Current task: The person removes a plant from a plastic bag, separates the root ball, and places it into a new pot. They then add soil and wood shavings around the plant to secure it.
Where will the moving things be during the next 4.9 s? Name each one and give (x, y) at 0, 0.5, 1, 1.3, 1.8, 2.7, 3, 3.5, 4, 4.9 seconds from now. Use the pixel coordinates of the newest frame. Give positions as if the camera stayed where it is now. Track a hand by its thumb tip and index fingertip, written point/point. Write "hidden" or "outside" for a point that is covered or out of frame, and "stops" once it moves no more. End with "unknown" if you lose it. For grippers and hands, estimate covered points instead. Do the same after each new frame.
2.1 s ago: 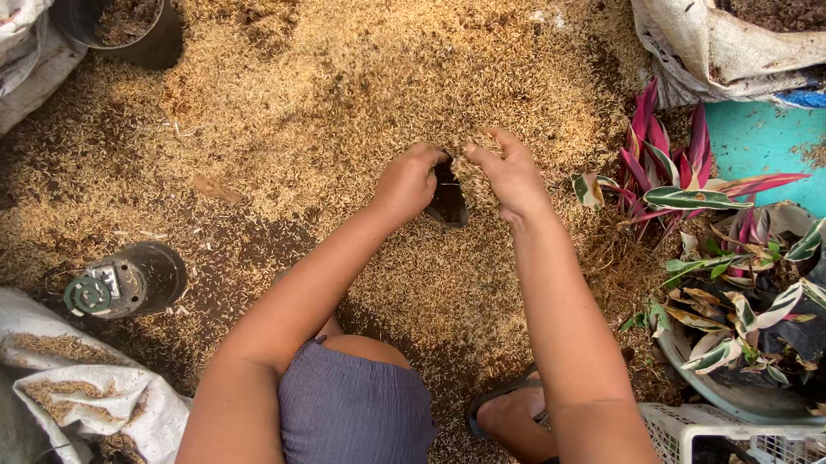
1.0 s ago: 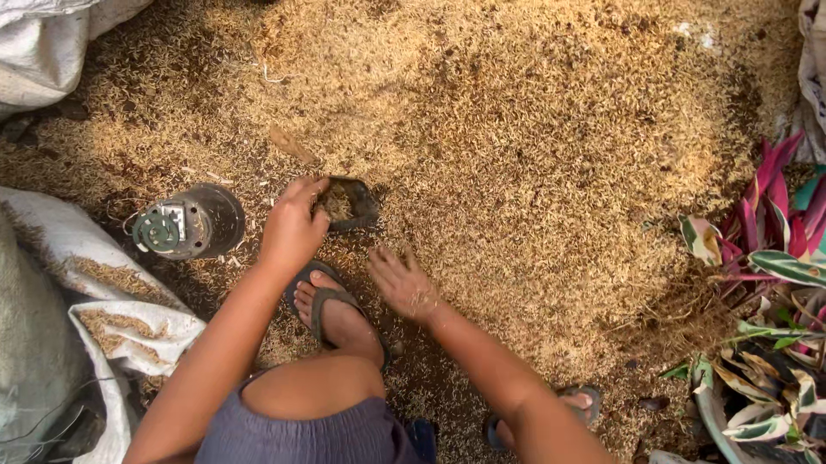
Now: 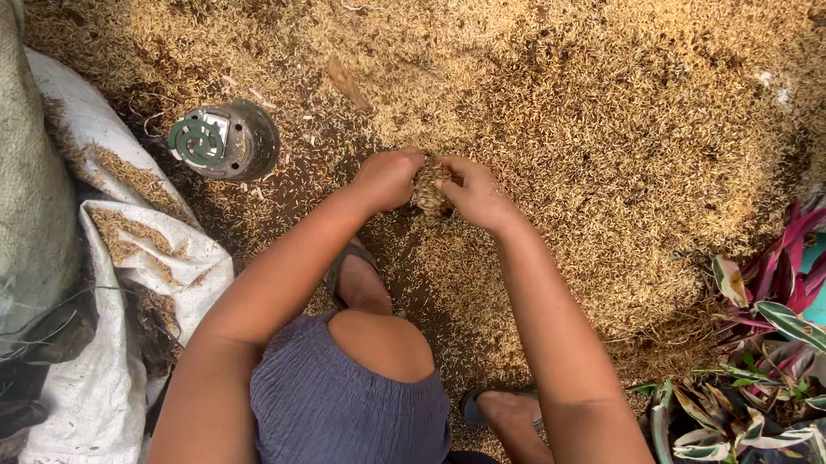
small black plastic nursery bag: (431, 188) (435, 182) (439, 203) (436, 204) (442, 197) (426, 217) (425, 194) (422, 205) (423, 198) (417, 216)
left hand: (398, 183)/(419, 169) (420, 183)/(427, 155) (421, 206)/(417, 204) (416, 220)/(414, 217) (427, 178)/(440, 171) (414, 231)/(428, 219) (405, 180)/(410, 169) (404, 216)/(408, 201) (397, 189)/(421, 171) (397, 213)/(398, 200)
right hand: (436, 185)/(432, 169) (411, 221)/(417, 205) (440, 237)/(432, 220) (420, 229)/(421, 228) (436, 236)/(434, 225) (396, 250)/(400, 244) (423, 239)/(423, 231) (534, 180)/(520, 155) (470, 192)/(471, 170) (460, 236)/(461, 229)

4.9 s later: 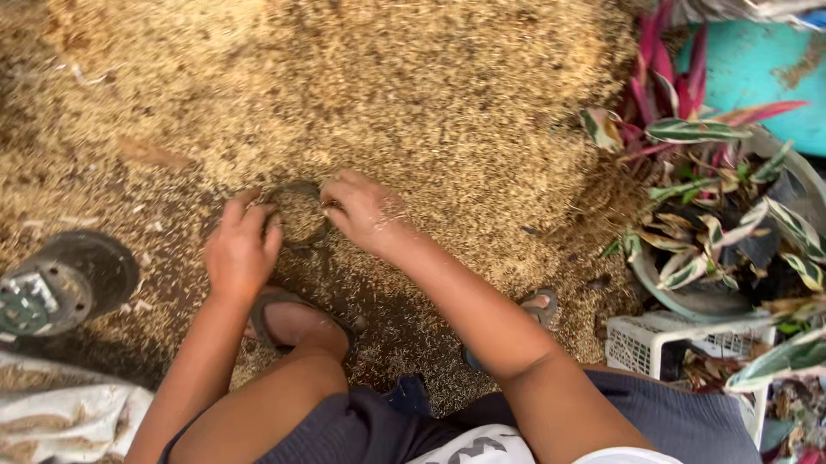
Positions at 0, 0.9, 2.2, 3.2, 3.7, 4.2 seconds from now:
rooted plant with pink and variegated leaves: (690, 135) (807, 160) (375, 100) (369, 132) (402, 125) (374, 154)
left hand: (275, 223)/(267, 211) (297, 196)/(291, 165) (290, 198)/(273, 168) (295, 185)/(289, 164) (310, 158)/(320, 140) (301, 186)/(304, 171)
right hand: (343, 208)/(340, 201) (746, 153)/(756, 149) (351, 114)/(347, 103) (355, 134)/(354, 125) (365, 134)/(363, 130) (338, 165)/(335, 158)

